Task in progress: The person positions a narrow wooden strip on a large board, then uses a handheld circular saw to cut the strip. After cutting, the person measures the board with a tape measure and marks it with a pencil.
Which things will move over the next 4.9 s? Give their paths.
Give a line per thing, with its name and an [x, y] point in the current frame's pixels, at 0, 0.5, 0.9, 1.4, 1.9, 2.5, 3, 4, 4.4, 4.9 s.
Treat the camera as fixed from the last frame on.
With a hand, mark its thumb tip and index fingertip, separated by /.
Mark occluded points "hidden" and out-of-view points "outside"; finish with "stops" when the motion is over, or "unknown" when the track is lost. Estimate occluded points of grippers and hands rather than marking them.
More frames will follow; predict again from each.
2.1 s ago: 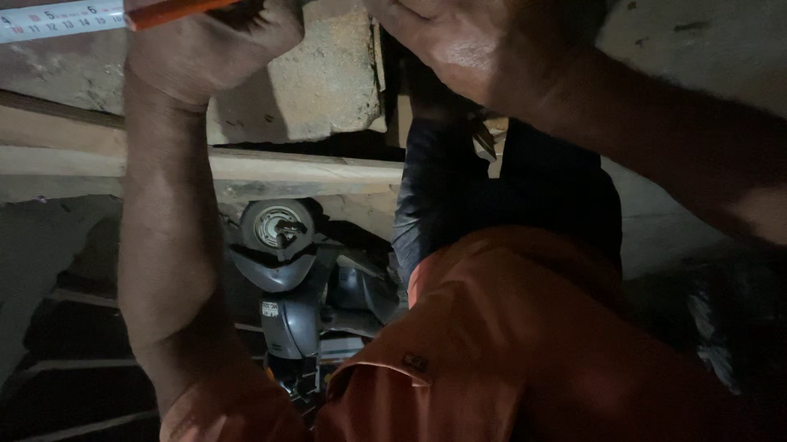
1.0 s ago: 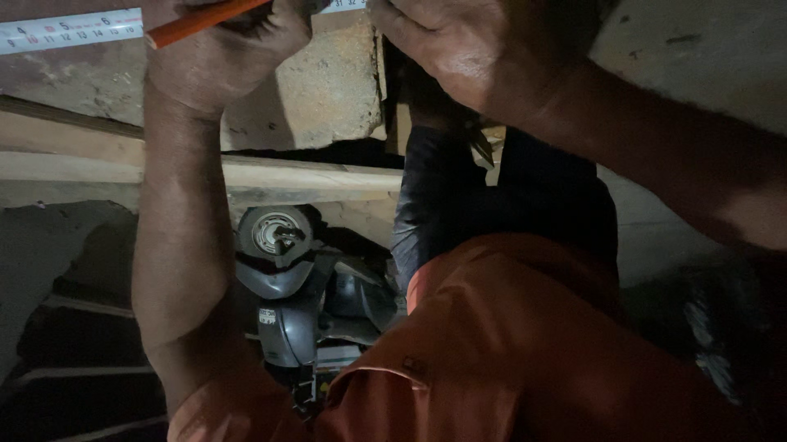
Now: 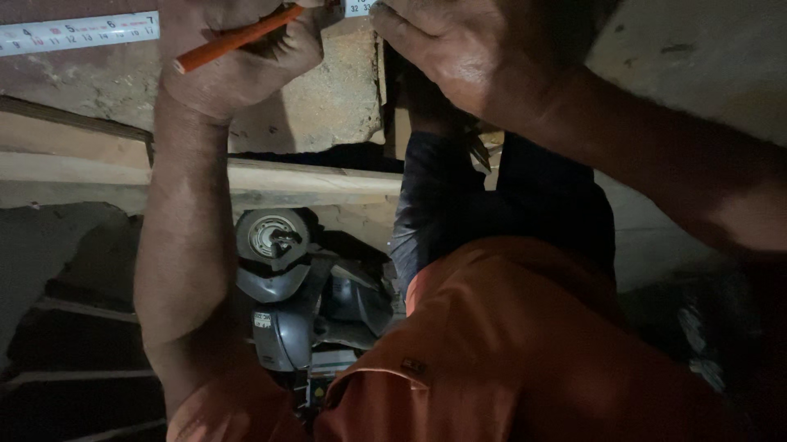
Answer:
orange pencil: [241, 38] [237, 36] [235, 38] [241, 55] [232, 55] [230, 56] [233, 56] [218, 43] stops
blue and white tape measure: [84, 32] [70, 31] [72, 37] [68, 40] [63, 45] [65, 42] [62, 41] [49, 37] [45, 36] [41, 37]
left hand: [293, 11]/[293, 6] [295, 10]/[295, 16] [296, 17]/[299, 12] outside/[284, 10] [293, 8]/[278, 14] [282, 6]/outside [304, 5]/[288, 7] [279, 5]/[276, 20] [300, 4]/[282, 21] [285, 6]/[272, 7]
right hand: [398, 33]/[385, 19] [392, 30]/[383, 22] [397, 36]/[383, 24] [394, 37]/[378, 27] [380, 44]/[369, 34] [381, 45]/[364, 30] [384, 46]/[369, 31] [386, 34]/[371, 15] stops

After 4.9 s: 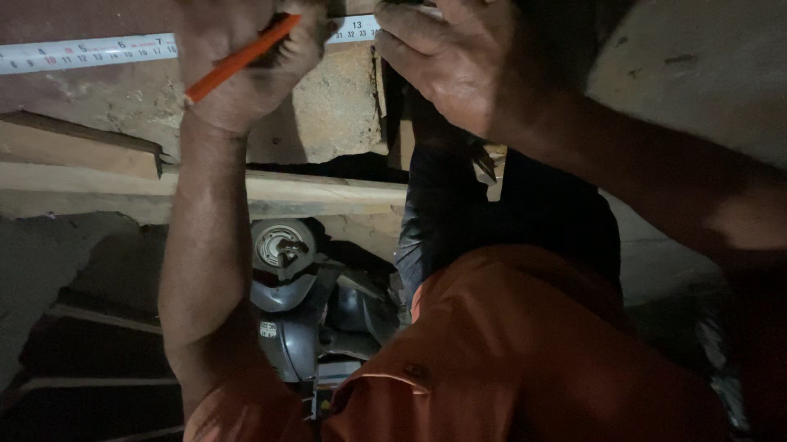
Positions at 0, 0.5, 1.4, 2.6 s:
orange pencil: [243, 58] [236, 65] [191, 41] outside
blue and white tape measure: [93, 53] [349, 58] [425, 159] hidden
left hand: [307, 24]/[294, 25] [296, 8]/[287, 29] outside outside
right hand: [396, 52]/[387, 28] [405, 88]/[393, 71] [424, 162]/[398, 146] unknown

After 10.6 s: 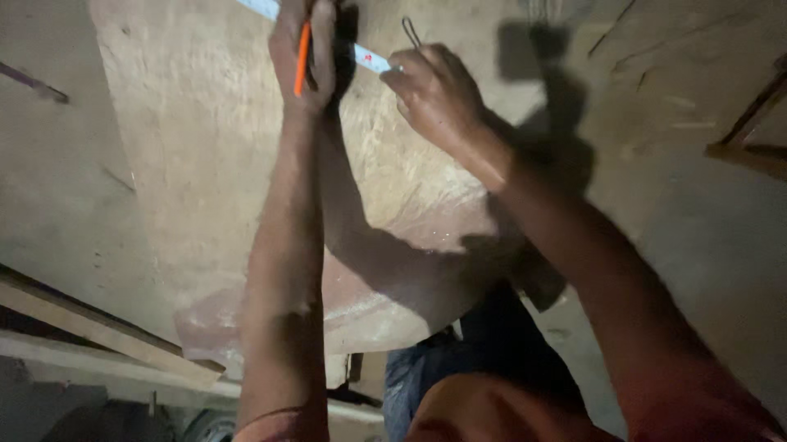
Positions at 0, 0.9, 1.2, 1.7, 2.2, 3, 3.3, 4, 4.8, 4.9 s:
orange pencil: [303, 58] [349, 316] [313, 350] [113, 379] [216, 359] [293, 390] [310, 375] [322, 374] [189, 370] [173, 368]
blue and white tape measure: [379, 64] [373, 276] [339, 317] [121, 350] [101, 322] stops
curved plywood board with reddish stripe: [357, 153] [357, 153] [357, 153] [335, 156] [331, 186] [345, 201] [358, 210] [366, 204] [364, 200] [366, 212]
left hand: outside [356, 288]/[365, 266] [327, 318]/[328, 306] [91, 349]/[77, 350] [217, 343]/[196, 336] [304, 377]/[280, 356] [321, 364]/[308, 358] [307, 364]/[306, 353] [148, 365]/[151, 343] [151, 352]/[120, 347]
right hand: [401, 87]/[385, 75] [357, 291]/[374, 231] [352, 333]/[341, 287] [483, 273]/[505, 254] [472, 283]/[482, 271] [473, 304]/[480, 287] [478, 315]/[488, 298] [482, 303]/[484, 303] [487, 307]/[482, 310] [487, 309]/[480, 317]

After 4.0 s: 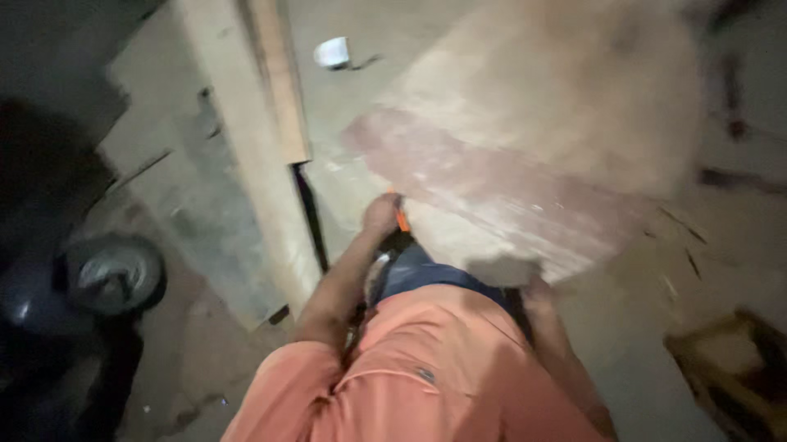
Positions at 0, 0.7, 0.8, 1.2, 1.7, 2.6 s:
orange pencil: [401, 216] [338, 135] [331, 125] hidden hidden hidden
curved plywood board with reddish stripe: [535, 135] [517, 139] [505, 149] [489, 175] [489, 190] [493, 208]
long wide pale wooden plank: [252, 129] [252, 129] [252, 129] [252, 129] [252, 129] [279, 220]
left hand: [405, 199]/[404, 195] [334, 105]/[337, 100] [340, 101]/[323, 84] [269, 171]/[251, 165] [270, 214]/[253, 217] [256, 240]/[265, 242]
right hand: [533, 257]/[532, 260] [541, 255]/[531, 259] [536, 260]/[524, 266] [529, 258]/[524, 262] [521, 268]/[518, 269] [542, 284]/[541, 287]

